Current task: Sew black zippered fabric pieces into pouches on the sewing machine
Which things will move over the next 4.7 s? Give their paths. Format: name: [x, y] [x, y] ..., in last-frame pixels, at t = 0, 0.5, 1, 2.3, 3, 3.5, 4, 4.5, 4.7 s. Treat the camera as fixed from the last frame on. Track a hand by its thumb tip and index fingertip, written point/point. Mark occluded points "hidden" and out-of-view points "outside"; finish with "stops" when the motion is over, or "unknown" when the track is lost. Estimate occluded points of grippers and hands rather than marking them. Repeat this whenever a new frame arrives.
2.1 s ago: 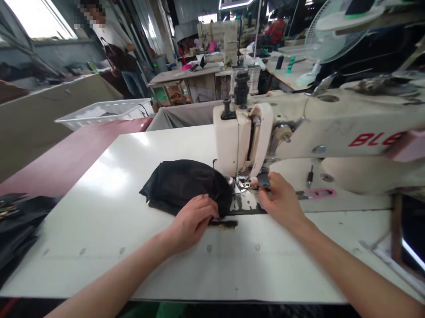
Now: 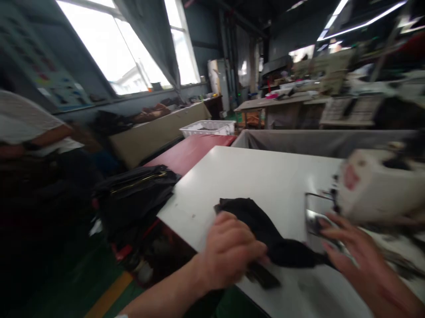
black zippered pouch, partly sewn: [256, 234] [263, 224] [268, 216] [293, 216] [278, 207] [295, 218] [320, 234] [297, 225] [301, 228]

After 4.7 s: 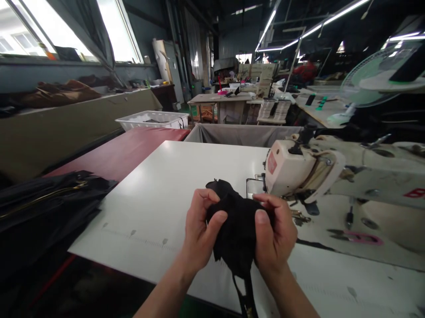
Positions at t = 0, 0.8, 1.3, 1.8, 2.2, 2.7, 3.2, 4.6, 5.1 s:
black zippered pouch, partly sewn: [236, 225] [244, 226] [241, 228] [247, 228] [250, 232] [247, 228] [212, 226] [240, 211] [238, 198]
left hand: [219, 207]/[217, 206] [218, 214]/[223, 217] [224, 213]/[229, 232] [232, 223]/[235, 234] [235, 228]/[239, 234] [234, 233]/[241, 236] [239, 206]/[229, 212] unknown
right hand: [259, 211]/[255, 200] [269, 214]/[260, 224] [253, 230]/[253, 223] [268, 229]/[260, 231] [258, 235]/[259, 237] [263, 232]/[258, 234] [238, 227]/[240, 230] [284, 251]/[269, 230] [282, 240]/[267, 218]

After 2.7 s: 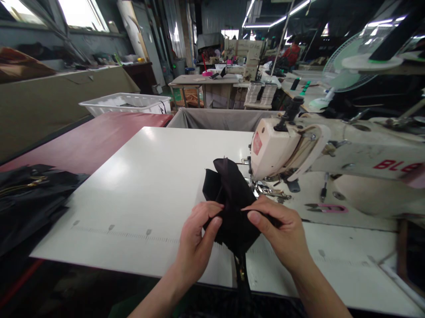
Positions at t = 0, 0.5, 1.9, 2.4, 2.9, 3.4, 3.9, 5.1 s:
black zippered pouch, partly sewn: [232, 210] [197, 212] [226, 194] [224, 182] [225, 173] [209, 175] [201, 193] [248, 221]
left hand: [218, 216]/[226, 218] [224, 190]/[214, 196] unknown
right hand: [248, 213]/[243, 215] [223, 210]/[225, 213] [267, 227]/[254, 210] [266, 217]/[252, 199] [265, 217]/[253, 198] [267, 216]/[253, 200] [236, 207]/[233, 212] [248, 215]/[245, 221]

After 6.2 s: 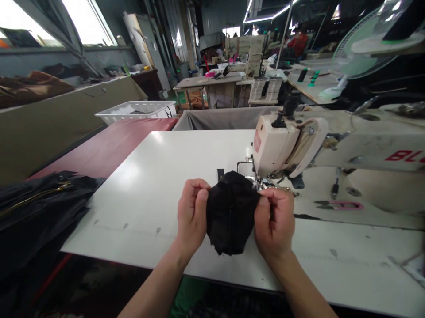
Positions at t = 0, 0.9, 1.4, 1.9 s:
black zippered pouch, partly sewn: [232, 212] [239, 224] stops
left hand: [204, 188]/[208, 192] [221, 206]/[220, 217] [222, 203]/[220, 219] [221, 212]/[214, 229]
right hand: [262, 201]/[258, 193] [268, 206]/[253, 208] [265, 200]/[249, 212] [266, 200]/[251, 214]

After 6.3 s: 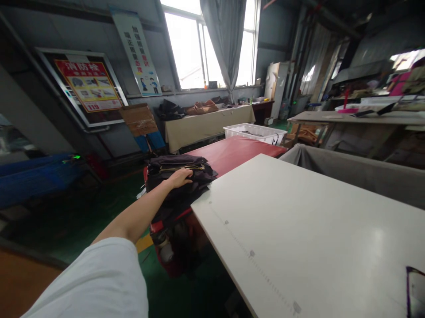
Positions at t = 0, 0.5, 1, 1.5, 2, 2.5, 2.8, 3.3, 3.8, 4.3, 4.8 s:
black fabric panels with gold zipper: [181, 174] [183, 179] [315, 245] [297, 246] outside outside outside outside outside outside outside
left hand: [194, 180]/[194, 176] [201, 169]/[200, 164] [314, 235]/[308, 229] [329, 248]/[327, 246] [361, 271]/[365, 258] [396, 311]/outside [374, 309]/outside outside outside outside outside

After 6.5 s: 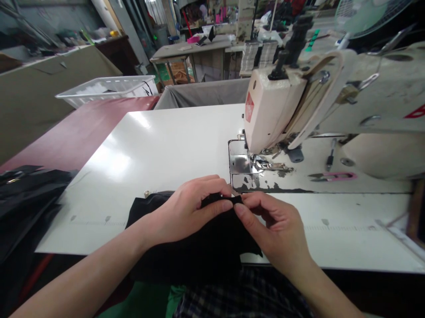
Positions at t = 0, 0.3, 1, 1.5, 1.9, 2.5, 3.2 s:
black fabric panels with gold zipper: [193, 243] [191, 244] [192, 245] [187, 260] [158, 263] [137, 262] [149, 253]
left hand: [232, 203]/[230, 205] [228, 201]/[220, 208] [225, 201]/[221, 205] [199, 254]/[198, 248] unknown
right hand: [238, 208]/[241, 217] [234, 207]/[242, 216] [233, 204]/[232, 206] [196, 254]/[187, 224] [158, 277]/[171, 212] [141, 278]/[166, 207] [173, 246]/[175, 234]

